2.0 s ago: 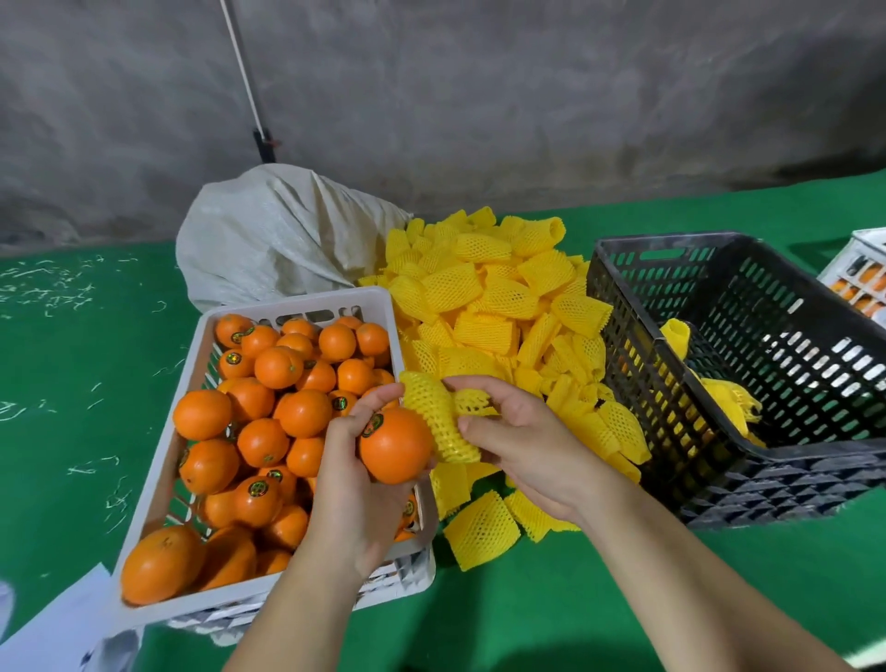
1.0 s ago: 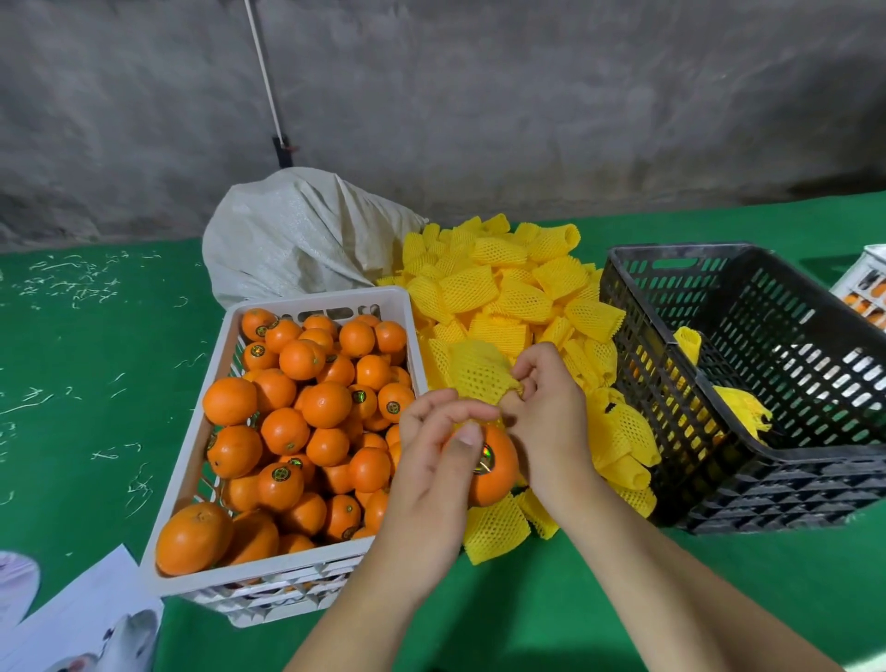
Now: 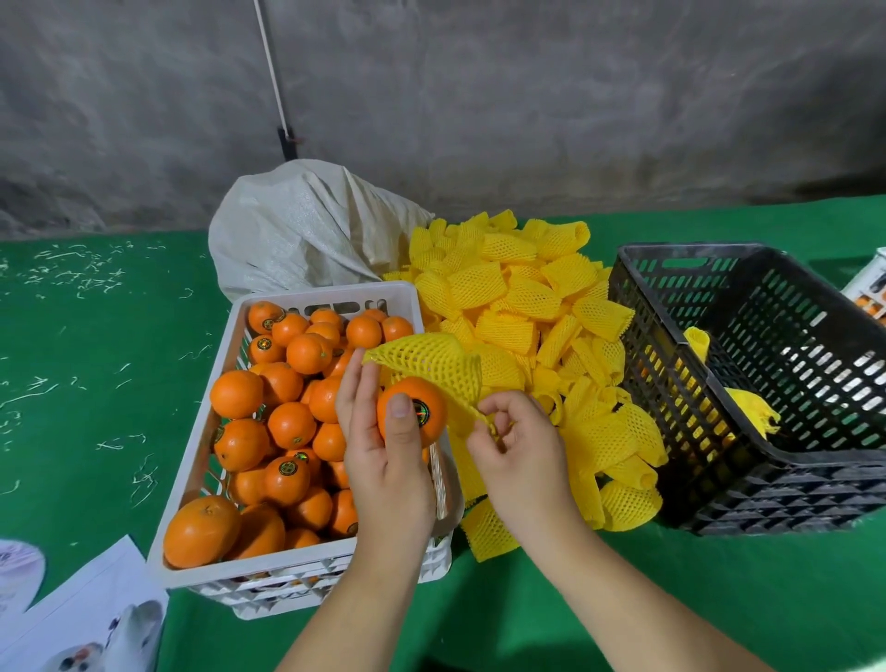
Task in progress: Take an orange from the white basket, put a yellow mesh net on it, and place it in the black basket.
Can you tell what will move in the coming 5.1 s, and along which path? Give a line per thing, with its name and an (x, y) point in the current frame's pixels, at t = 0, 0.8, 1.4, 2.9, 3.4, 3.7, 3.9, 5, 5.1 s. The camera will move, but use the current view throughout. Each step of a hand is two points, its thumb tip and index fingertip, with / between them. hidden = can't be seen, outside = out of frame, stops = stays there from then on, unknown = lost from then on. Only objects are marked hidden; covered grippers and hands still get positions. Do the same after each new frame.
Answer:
orange with sticker: (413, 412) (416, 411) (458, 406) (521, 389) (752, 405) hidden hidden hidden hidden
yellow mesh net: (436, 366) (427, 388) (466, 354) (521, 374) (751, 401) (741, 406) (741, 406) hidden hidden
orange with sticker: hidden hidden hidden hidden (380, 464) (383, 460) (385, 458) (507, 438) (504, 445)
yellow mesh net: hidden hidden hidden hidden hidden (646, 422) (635, 419) (487, 364) (495, 375)
left hand: (396, 394)/(368, 352) (368, 384)/(411, 373) (424, 388)/(423, 367) (482, 423)/(448, 361) unknown
right hand: (474, 424)/(478, 406) (445, 461)/(444, 447) (447, 445)/(471, 361) (539, 371)/(538, 343) (744, 364)/(783, 373) (636, 361)/(648, 333) (591, 441)/(606, 406) (502, 402)/(498, 388) (505, 403)/(504, 389)

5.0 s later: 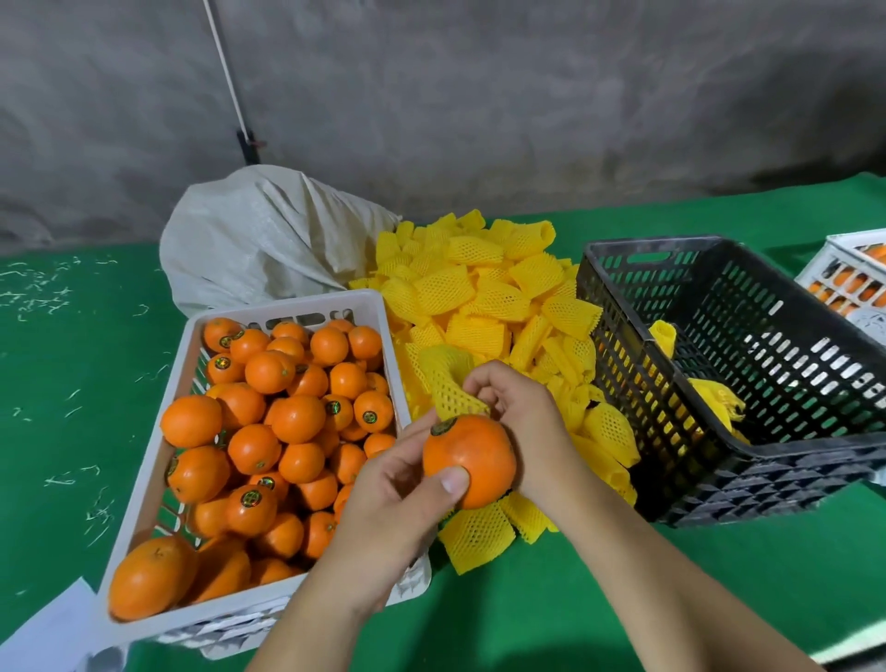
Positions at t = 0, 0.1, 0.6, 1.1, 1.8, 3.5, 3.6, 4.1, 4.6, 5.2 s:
orange with sticker: (469, 460) (468, 466) (397, 429) (404, 433) (447, 421) hidden hidden hidden hidden hidden
yellow mesh net: (448, 380) (458, 390) (425, 382) (409, 401) (441, 384) hidden hidden hidden hidden hidden
orange with sticker: hidden hidden hidden hidden hidden (368, 524) (368, 524) (355, 507) (348, 432) (405, 436)
yellow mesh net: hidden hidden hidden hidden hidden hidden hidden (509, 410) (464, 407) (449, 400)
left hand: (482, 492)/(476, 430) (471, 480)/(473, 426) (425, 428)/(385, 394) (420, 448)/(418, 396) (420, 415)/(415, 408) unknown
right hand: (468, 415)/(462, 401) (473, 416)/(469, 402) (434, 439)/(434, 424) (445, 470)/(442, 432) (428, 455)/(463, 369) unknown

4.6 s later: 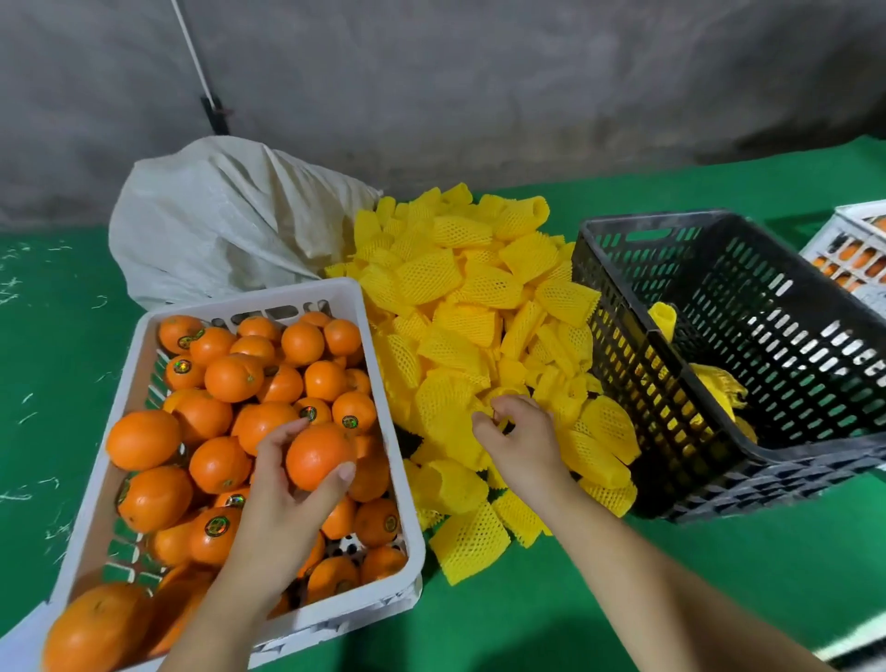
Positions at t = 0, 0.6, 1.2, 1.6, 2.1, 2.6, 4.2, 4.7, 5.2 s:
orange with sticker: (320, 456) (384, 467) (389, 482) (367, 459) (374, 442) (429, 422) hidden hidden hidden
yellow mesh net: (454, 412) (436, 414) (423, 428) (396, 400) (375, 408) (418, 391) hidden hidden hidden
yellow mesh net: hidden hidden hidden hidden hidden hidden (617, 428) (597, 421) (575, 413)
left hand: (348, 461)/(307, 414) (400, 468)/(392, 415) (418, 497)/(389, 427) (401, 465)/(366, 404) (360, 467)/(378, 414) (377, 442)/(375, 431) unknown
right hand: (475, 414)/(491, 427) (426, 428)/(431, 411) (424, 414)/(433, 413) (388, 452)/(381, 433) (367, 491)/(378, 406) (398, 446)/(433, 355) (707, 349)/(727, 318) (588, 420)/(584, 390) (579, 412)/(585, 385)

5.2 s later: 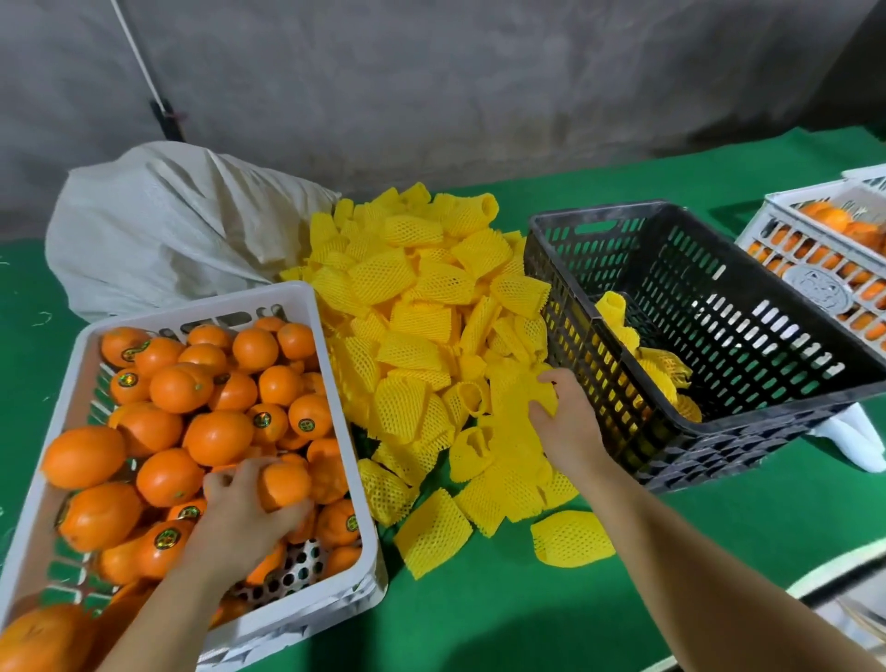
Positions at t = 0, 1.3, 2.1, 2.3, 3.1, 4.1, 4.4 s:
orange with sticker: (284, 484) (360, 472) (298, 455) (312, 459) (348, 435) (360, 435) (365, 426)
yellow mesh net: (526, 402) (362, 392) (316, 412) (310, 419) (345, 407) (337, 415) (340, 413)
left hand: (317, 497)/(287, 457) (353, 490)/(361, 425) (320, 453)/(293, 409) (320, 460)/(309, 422) (307, 444)/(316, 406) (306, 449)/(296, 424) (308, 450)/(305, 438)
right hand: (530, 400)/(534, 375) (373, 406)/(404, 411) (327, 473)/(335, 459) (339, 469)/(338, 435) (333, 481)/(366, 378) (325, 438)/(361, 382) (334, 455)/(358, 366)

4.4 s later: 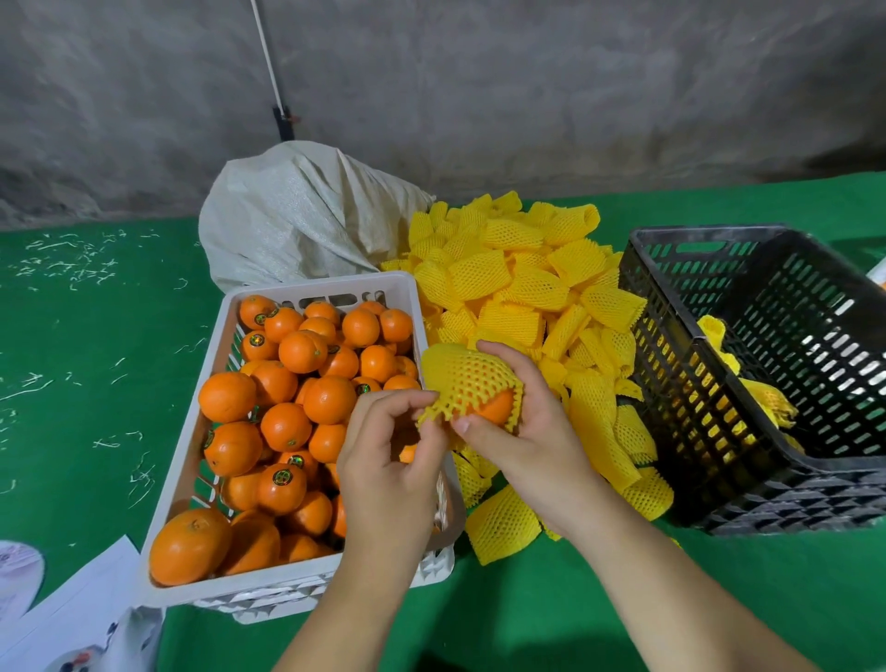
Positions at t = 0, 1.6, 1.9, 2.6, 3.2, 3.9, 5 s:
orange with sticker: hidden hidden hidden (443, 408) (568, 418) (630, 434) (619, 400)
yellow mesh net: hidden (628, 395) (598, 403) (561, 371) (570, 386) (563, 366) (579, 380)
right hand: (456, 420)/(479, 346) (669, 366)/(683, 322) (587, 448)/(596, 391) (583, 380)/(579, 357) (563, 392)/(559, 408) (546, 417)/(545, 398) (543, 438)/(560, 372)

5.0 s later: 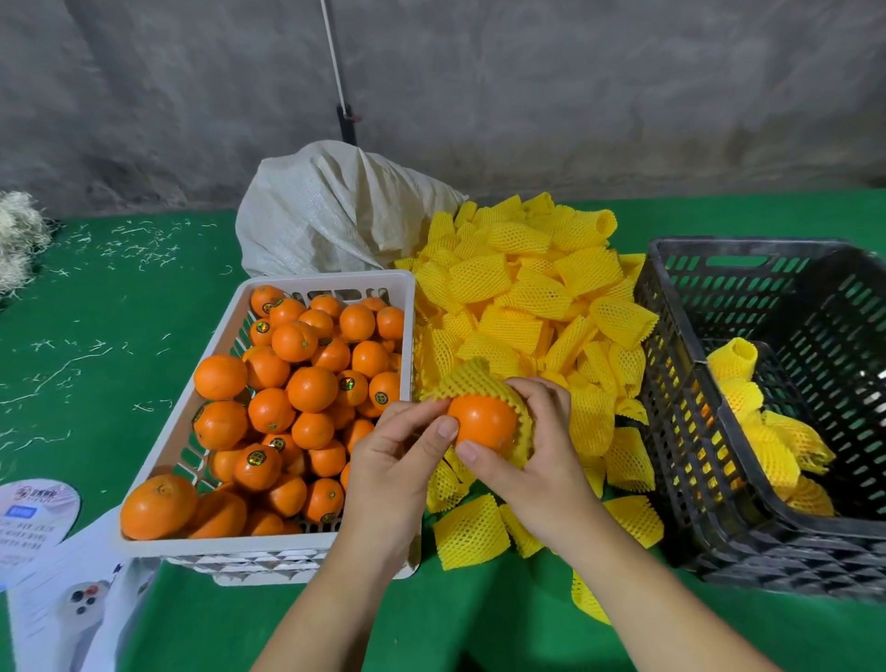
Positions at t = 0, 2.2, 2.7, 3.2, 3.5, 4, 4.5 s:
orange with sticker: (482, 423) (807, 365) stops
yellow mesh net: (482, 396) (811, 368) stops
orange with sticker: hidden hidden hidden (357, 408) (500, 416) (501, 433) (443, 409)
yellow mesh net: hidden (587, 429) (517, 424) (533, 434) (518, 401) (494, 390) (461, 384)
right hand: (459, 452)/(498, 385) (596, 425)/(589, 415) (558, 429)/(552, 401) (540, 427)/(552, 383) (521, 403)/(514, 383) (514, 412)/(508, 397) (469, 435)/(475, 416)

